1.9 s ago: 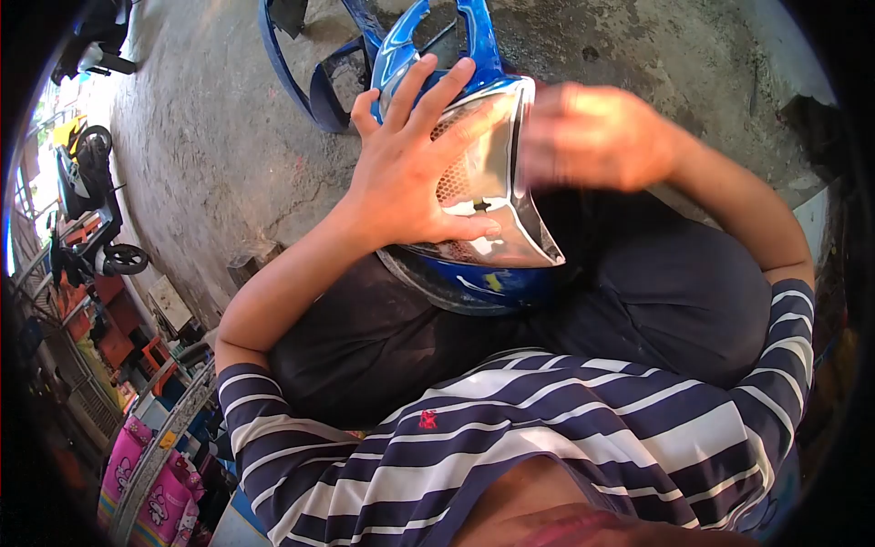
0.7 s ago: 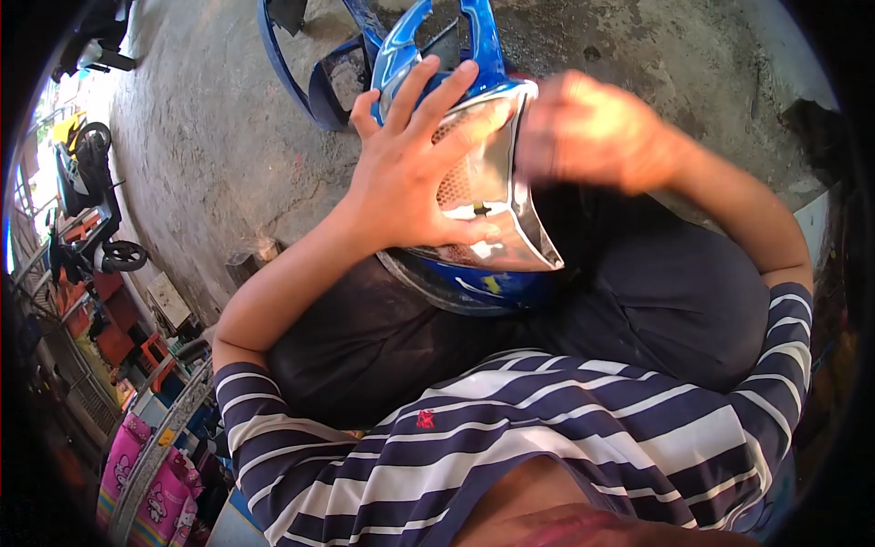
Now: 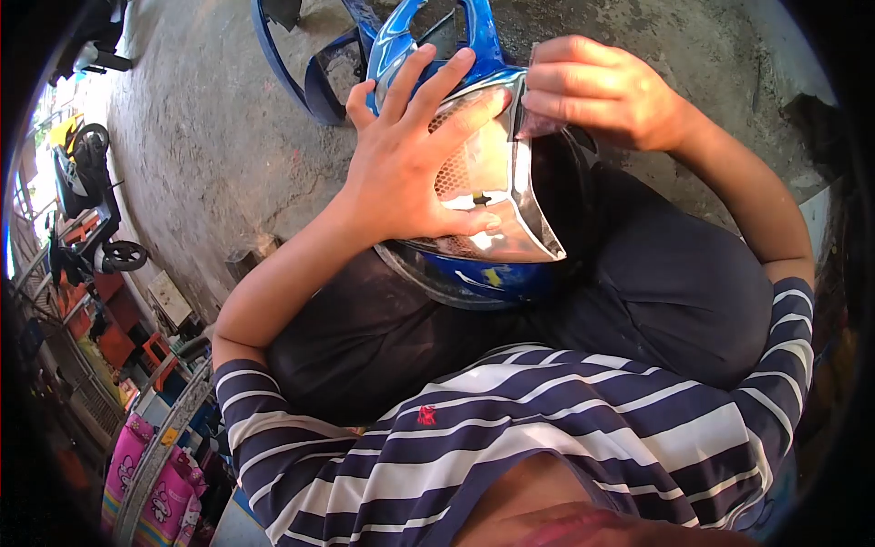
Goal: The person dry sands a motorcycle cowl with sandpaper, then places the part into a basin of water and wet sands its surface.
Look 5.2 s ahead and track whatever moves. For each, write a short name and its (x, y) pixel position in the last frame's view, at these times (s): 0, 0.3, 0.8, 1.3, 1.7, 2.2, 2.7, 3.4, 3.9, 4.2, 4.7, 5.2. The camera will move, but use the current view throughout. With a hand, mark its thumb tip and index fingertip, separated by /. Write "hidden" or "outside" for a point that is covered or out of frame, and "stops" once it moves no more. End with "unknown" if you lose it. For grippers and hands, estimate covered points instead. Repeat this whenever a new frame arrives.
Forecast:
folded piece of sandpaper: (536, 109) (533, 118) (536, 112) (540, 108) (529, 200) (531, 203) (532, 189) (531, 203) (533, 191) (529, 211) (530, 161) (535, 119)
right hand: (569, 157)/(530, 140) (572, 145)/(533, 126) (561, 155)/(536, 149) (573, 134)/(540, 121) (562, 191)/(531, 193) (566, 175)/(540, 157) (558, 188)/(538, 174) (550, 206)/(535, 195) (566, 200)/(534, 189) (561, 217)/(530, 209) (567, 188)/(532, 169) (572, 142)/(537, 114)

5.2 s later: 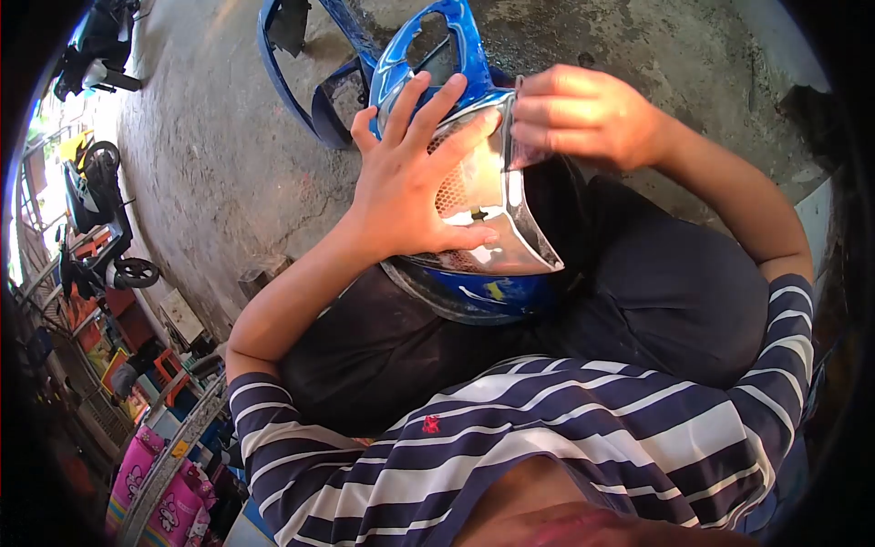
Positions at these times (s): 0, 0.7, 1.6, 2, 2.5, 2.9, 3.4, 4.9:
folded piece of sandpaper: (524, 141) (527, 216) (523, 164) (521, 217) (522, 212) (519, 167) (519, 174) (519, 199)
right hand: (560, 161)/(525, 136) (555, 214)/(527, 206) (543, 184)/(524, 152) (542, 226)/(519, 207) (544, 219)/(523, 200) (544, 186)/(523, 161) (554, 177)/(525, 157) (535, 207)/(524, 189)

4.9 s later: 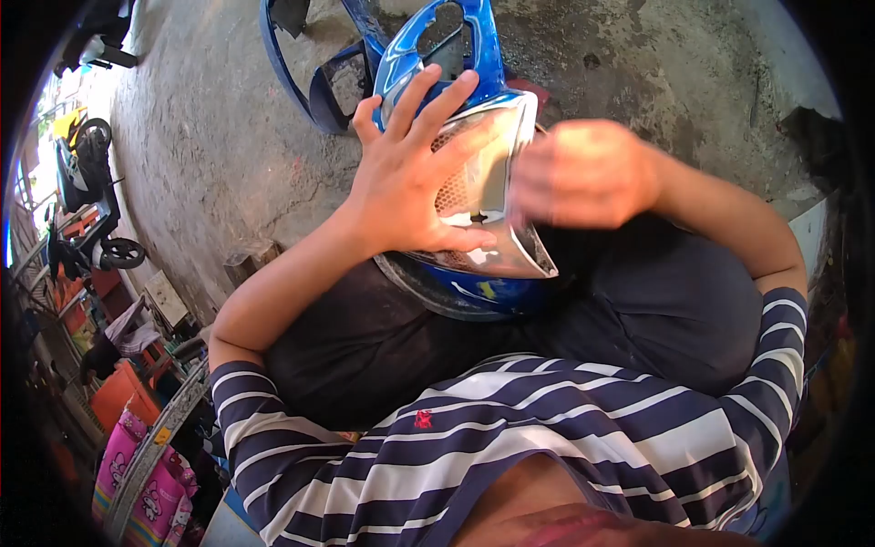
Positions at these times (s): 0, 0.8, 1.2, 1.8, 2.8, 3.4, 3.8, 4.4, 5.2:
blue and silver motorcycle cowl: (477, 187) (477, 183) (477, 185) (476, 183) (466, 192) (449, 234) (438, 248) (426, 233) (434, 223)
folded piece of sandpaper: (524, 198) (524, 149) (521, 239) (522, 232) (571, 51) (756, 167) (591, 329) (517, 217) (504, 157)
left hand: (482, 231)/(487, 121) (481, 232)/(496, 124) (477, 231)/(497, 124) (475, 229)/(491, 122) (474, 241)/(484, 135) (461, 243)/(475, 138) (462, 249)/(463, 129) (425, 198)/(390, 100) (447, 144)/(421, 58)
right hand: (539, 207)/(530, 188) (552, 181)/(535, 158) (542, 241)/(523, 231) (543, 222)/(525, 209) (597, 53)/(576, 30) (761, 172)/(752, 121) (592, 331)/(589, 305) (497, 213)/(498, 187) (492, 151)/(492, 139)

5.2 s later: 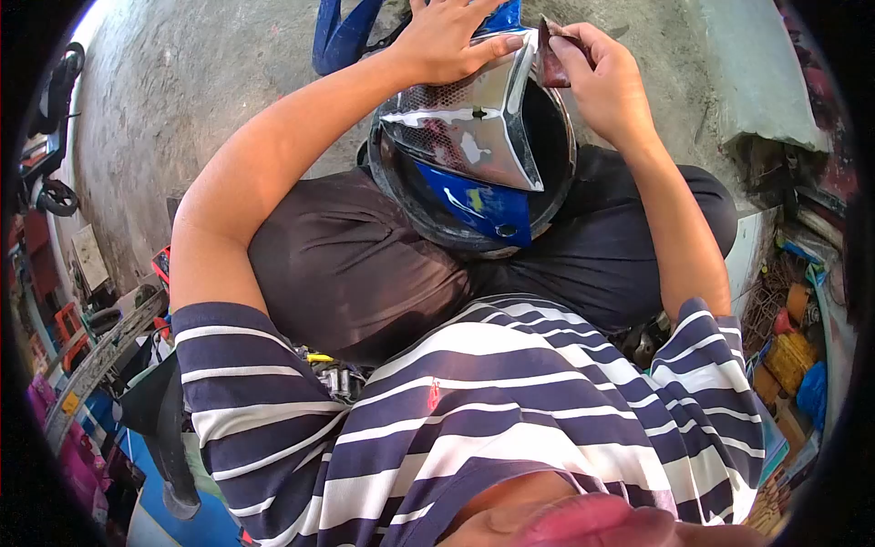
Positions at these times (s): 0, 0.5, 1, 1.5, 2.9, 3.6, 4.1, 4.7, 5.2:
folded piece of sandpaper: (552, 57) (541, 85) (548, 54) (549, 57) (537, 91) (541, 66) (563, 40) (524, 81) (514, 121)
right hand: (551, 47)/(543, 48) (538, 67)/(534, 68) (551, 42)/(549, 50) (546, 43)/(546, 54) (532, 74)/(526, 67) (542, 69)/(539, 62) (569, 38)/(558, 22) (546, 92)/(530, 77) (531, 131)/(518, 128)

